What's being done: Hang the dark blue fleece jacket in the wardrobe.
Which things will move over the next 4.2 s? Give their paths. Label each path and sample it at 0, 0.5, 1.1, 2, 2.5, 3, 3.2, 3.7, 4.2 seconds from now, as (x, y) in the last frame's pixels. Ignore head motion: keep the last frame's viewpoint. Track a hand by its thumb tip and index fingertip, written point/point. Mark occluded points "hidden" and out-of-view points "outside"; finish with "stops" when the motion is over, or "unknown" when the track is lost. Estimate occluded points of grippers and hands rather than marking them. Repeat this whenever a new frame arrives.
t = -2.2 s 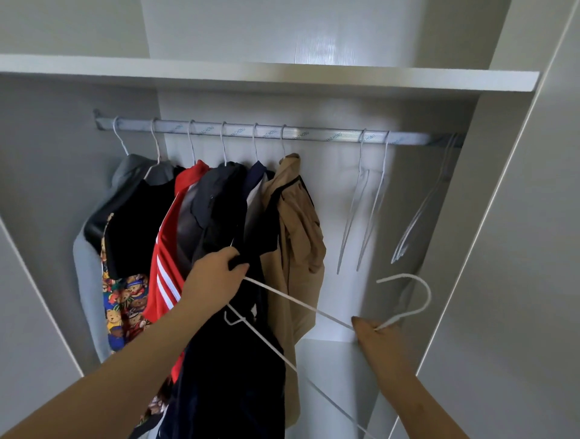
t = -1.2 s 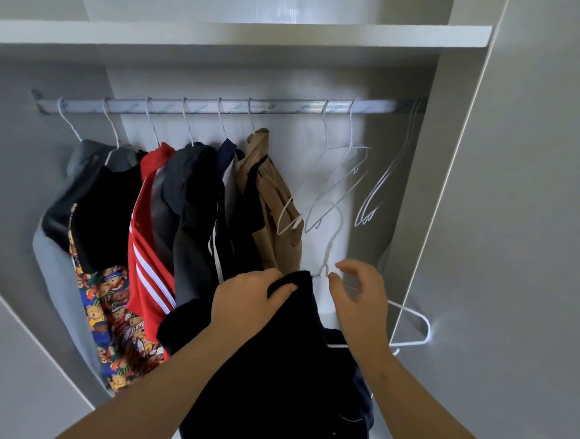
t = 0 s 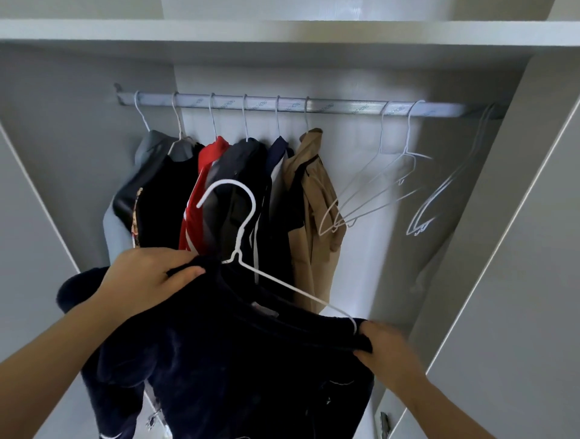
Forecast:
dark blue fleece jacket: (236, 362) (248, 378) (284, 360) (312, 363) (292, 355) (313, 366) (318, 369) (324, 379) (365, 412)
white wire hanger: (237, 276) (268, 301) (304, 290) (330, 294) (305, 262) (349, 288) (360, 291) (368, 314) (403, 358)
left hand: (203, 258)/(203, 265) (242, 285)/(232, 291) (271, 275)/(273, 272) (293, 293)/(272, 290) (254, 248)/(233, 271) (297, 282)/(278, 292) (308, 283)/(300, 287) (301, 276)/(305, 280) (326, 289)/(330, 294)
right hand: (353, 339)/(351, 332) (344, 328)/(332, 321) (336, 294)/(339, 282) (355, 291)/(366, 292) (387, 291)/(403, 294) (335, 273)/(368, 297) (350, 282)/(373, 297) (364, 318)/(379, 324) (398, 364)/(408, 375)

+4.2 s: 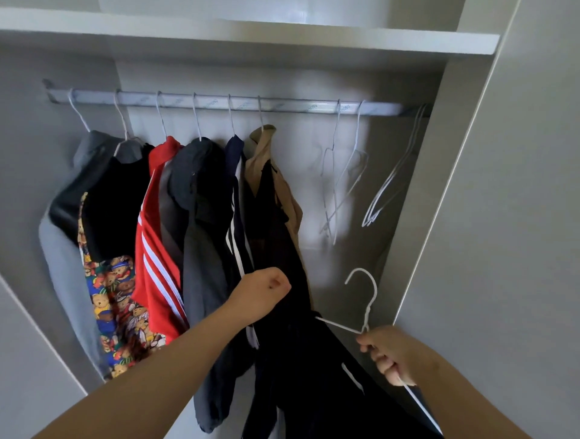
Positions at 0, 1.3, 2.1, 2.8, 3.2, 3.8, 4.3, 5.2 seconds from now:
dark blue fleece jacket: (331, 394) (320, 344) (320, 331) (295, 276) (293, 239) (282, 228) (285, 237) (311, 256)
white wire hanger: (362, 339) (361, 300) (326, 269) (305, 207) (278, 151) (268, 142) (271, 145) (284, 153)
brown and black jacket: (275, 222) (267, 218) (275, 225) (264, 202) (255, 194) (241, 178) (248, 182) (254, 220)
left hand: (290, 282)/(293, 287) (221, 265)/(220, 256) (225, 265)/(226, 267) (261, 188)/(270, 180) (242, 180)/(263, 174) (244, 188)/(259, 169) (261, 188)/(254, 164) (222, 279)/(223, 278)
right hand: (359, 346)/(367, 353) (361, 324)/(362, 325) (326, 281)/(325, 286) (315, 227)/(314, 221) (298, 167)/(292, 161) (284, 157)/(280, 148) (279, 163)/(286, 160) (354, 272)/(350, 272)

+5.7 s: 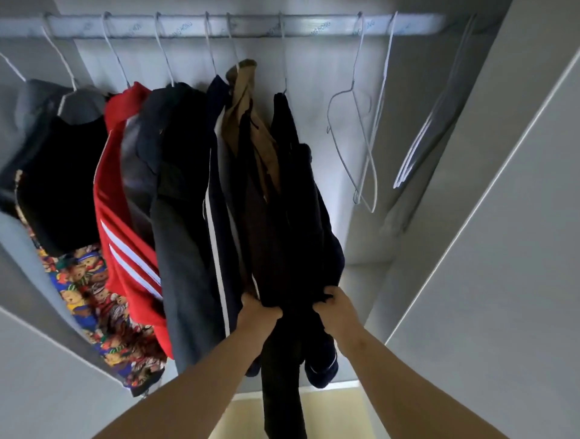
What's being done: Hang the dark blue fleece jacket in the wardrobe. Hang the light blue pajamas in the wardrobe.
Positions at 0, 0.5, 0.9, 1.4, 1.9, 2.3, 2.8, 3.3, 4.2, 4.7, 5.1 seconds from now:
dark blue fleece jacket: (308, 244) (293, 236) (293, 236) hidden hidden hidden hidden hidden hidden hidden hidden
brown and black jacket: (256, 199) (239, 231) hidden hidden hidden hidden hidden hidden hidden hidden hidden
left hand: (281, 311)/(256, 291) (362, 385)/(367, 393) outside unknown
right hand: (319, 306)/(318, 292) (376, 427)/(372, 417) outside unknown

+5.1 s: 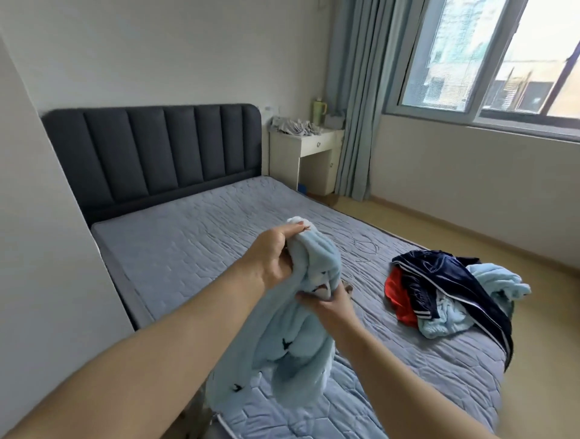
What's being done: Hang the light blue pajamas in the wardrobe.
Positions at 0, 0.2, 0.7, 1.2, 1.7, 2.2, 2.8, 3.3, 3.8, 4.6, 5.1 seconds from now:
light blue pajama top: (285, 321) (289, 306) (298, 276) (266, 288) (250, 300) (290, 286) (276, 276) (234, 272) (132, 359) hidden hidden
left hand: (307, 222)/(319, 231) (270, 218)/(279, 214) (273, 239)/(272, 264) (251, 168)/(250, 174) (271, 208)/(268, 196) (261, 183)/(263, 185) (286, 161)/(266, 157) (217, 132)/(207, 94) (32, 329)/(15, 261) unknown
right hand: (298, 294)/(306, 275) (323, 245)/(322, 244) (350, 193)/(344, 176) (315, 258)/(314, 254) (276, 257)/(266, 255) (308, 204)/(302, 201) (288, 253)/(309, 232) (285, 274)/(318, 257) (144, 236)/(128, 252) unknown

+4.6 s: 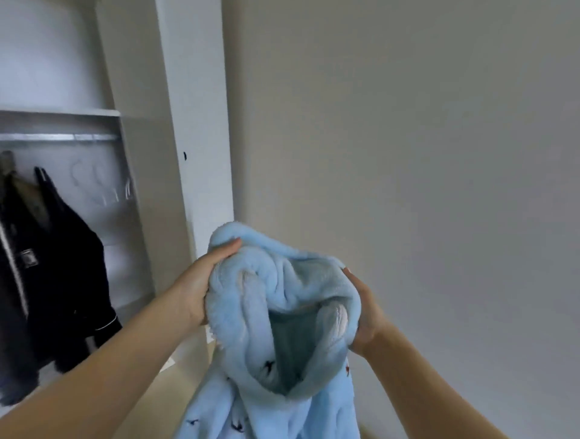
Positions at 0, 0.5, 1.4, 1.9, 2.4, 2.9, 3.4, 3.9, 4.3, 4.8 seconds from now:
light blue pajama top: (276, 348) (64, 363) (3, 296) outside outside (2, 214) (0, 217) outside outside outside
white wire hanger: (86, 181) (86, 181) (86, 181) (86, 181) (86, 181) (86, 192) (69, 181) (67, 210) (91, 262) (78, 271)
left hand: (243, 241)/(257, 258) (20, 235)/(56, 249) outside outside outside outside outside outside outside outside
right hand: (334, 270)/(317, 279) (92, 347)/(106, 322) outside outside (41, 183)/(34, 181) (70, 188)/(73, 184) (54, 176)/(51, 175) (40, 217)/(45, 220) (61, 231)/(60, 240) (65, 237)/(64, 246)

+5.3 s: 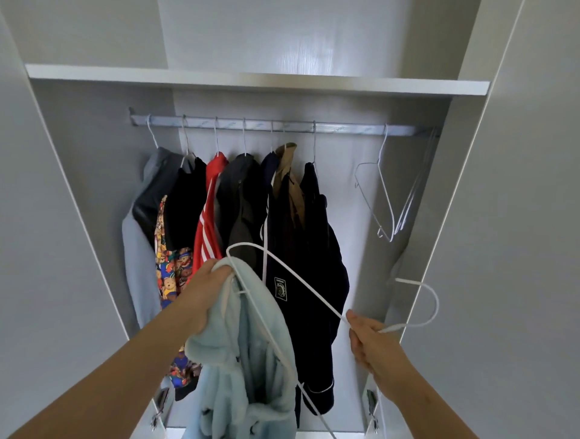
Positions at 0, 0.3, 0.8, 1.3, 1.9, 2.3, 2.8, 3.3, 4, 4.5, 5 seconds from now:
light blue pajama top: (245, 358) (235, 345) (237, 346) (257, 334) (250, 333) (239, 312) (206, 314) (212, 331) (224, 342) (248, 317) (261, 318)
white wire hanger: (335, 344) (339, 335) (311, 336) (314, 320) (296, 245) (284, 216) (201, 235) (199, 250) (262, 282) (254, 239) (280, 247)
left hand: (230, 261)/(233, 264) (224, 250)/(228, 253) (255, 264)/(259, 262) (299, 295)/(302, 277) (274, 222)/(268, 212) (256, 194)/(245, 183) (170, 214)/(181, 197) (164, 240)/(163, 229) (229, 286)/(236, 266) (248, 230)/(236, 217) (262, 249)/(262, 227)
right hand: (345, 312)/(361, 348) (349, 300)/(370, 333) (312, 301)/(323, 333) (314, 297)/(316, 307) (324, 276)/(324, 287) (291, 315)/(291, 302) (310, 287)/(307, 278) (329, 264)/(323, 276) (340, 253)/(345, 256) (320, 237)/(315, 250) (307, 225)/(313, 266)

